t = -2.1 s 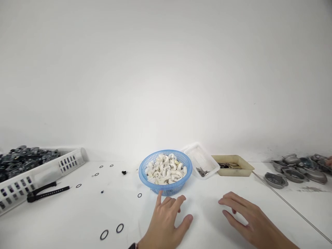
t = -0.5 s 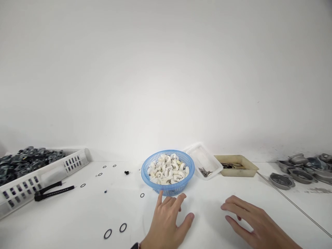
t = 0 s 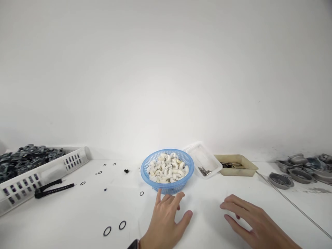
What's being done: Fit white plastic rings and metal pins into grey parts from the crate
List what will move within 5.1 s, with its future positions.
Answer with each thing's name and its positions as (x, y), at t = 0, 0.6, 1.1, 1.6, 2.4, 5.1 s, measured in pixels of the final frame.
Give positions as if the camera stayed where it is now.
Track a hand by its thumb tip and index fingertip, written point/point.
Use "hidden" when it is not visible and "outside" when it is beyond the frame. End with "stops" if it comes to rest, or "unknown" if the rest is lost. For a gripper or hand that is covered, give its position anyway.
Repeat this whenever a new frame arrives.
left hand: (187, 210)/(186, 198) (188, 213)/(188, 199) (186, 209)/(185, 199) (186, 209)/(185, 200) (186, 211)/(186, 202) (135, 173)/(150, 161)
right hand: (228, 215)/(221, 211) (227, 215)/(220, 211) (228, 217)/(221, 213) (227, 217)/(221, 214) (228, 218)/(222, 215) (234, 212)/(226, 212)

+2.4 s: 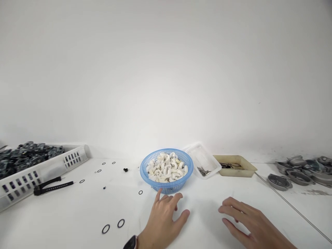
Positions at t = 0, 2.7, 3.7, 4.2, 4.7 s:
grey metal carburetor body: hidden (141, 170) (209, 242) (201, 231) (201, 231)
left hand: (185, 211)/(184, 201) (134, 172)/(150, 160) (194, 238)/(211, 221) (170, 170)/(170, 164) (168, 170)/(167, 166)
right hand: (226, 218)/(221, 215) (233, 213)/(225, 212) (235, 206)/(226, 206) stops

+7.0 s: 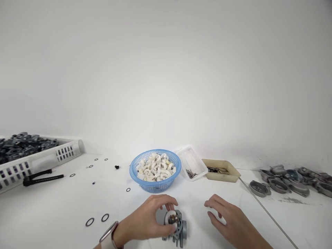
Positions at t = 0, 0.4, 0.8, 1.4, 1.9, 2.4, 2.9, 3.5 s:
white plastic ring: (171, 219) (172, 221) (177, 221) (177, 222) (171, 220) (172, 219) stops
left hand: (171, 232)/(178, 207) (172, 229)/(175, 217) (177, 233)/(180, 213) (178, 236)/(180, 215) (174, 227)/(179, 216) (176, 225)/(180, 215) (177, 225)/(180, 213) (176, 222)/(177, 211)
right hand: (211, 210)/(205, 210) (205, 187)/(200, 179) (188, 175)/(189, 171) (187, 170)/(188, 169) (179, 206)/(182, 205) (177, 208)/(180, 208) (179, 203)/(179, 208) (180, 225)/(178, 215)

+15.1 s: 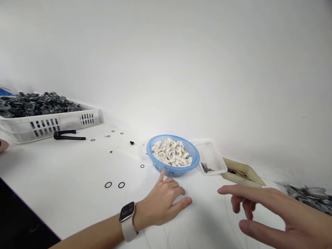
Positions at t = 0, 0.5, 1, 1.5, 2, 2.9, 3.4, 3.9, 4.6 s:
left hand: (189, 197)/(186, 201) (187, 192)/(183, 197) (188, 194)/(183, 196) (187, 195)/(184, 196) (188, 198)/(184, 197) (188, 199)/(185, 197) (187, 197)/(185, 196) (186, 195)/(184, 192) (185, 191)/(183, 189)

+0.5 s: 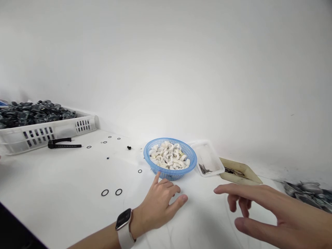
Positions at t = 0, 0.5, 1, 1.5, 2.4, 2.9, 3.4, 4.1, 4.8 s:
left hand: (185, 195)/(181, 200) (185, 197)/(181, 200) (185, 199)/(182, 200) (186, 201)/(183, 201) (186, 203)/(184, 200) (185, 201)/(183, 199) (184, 198)/(183, 196) (183, 195)/(181, 193) (182, 194)/(180, 191)

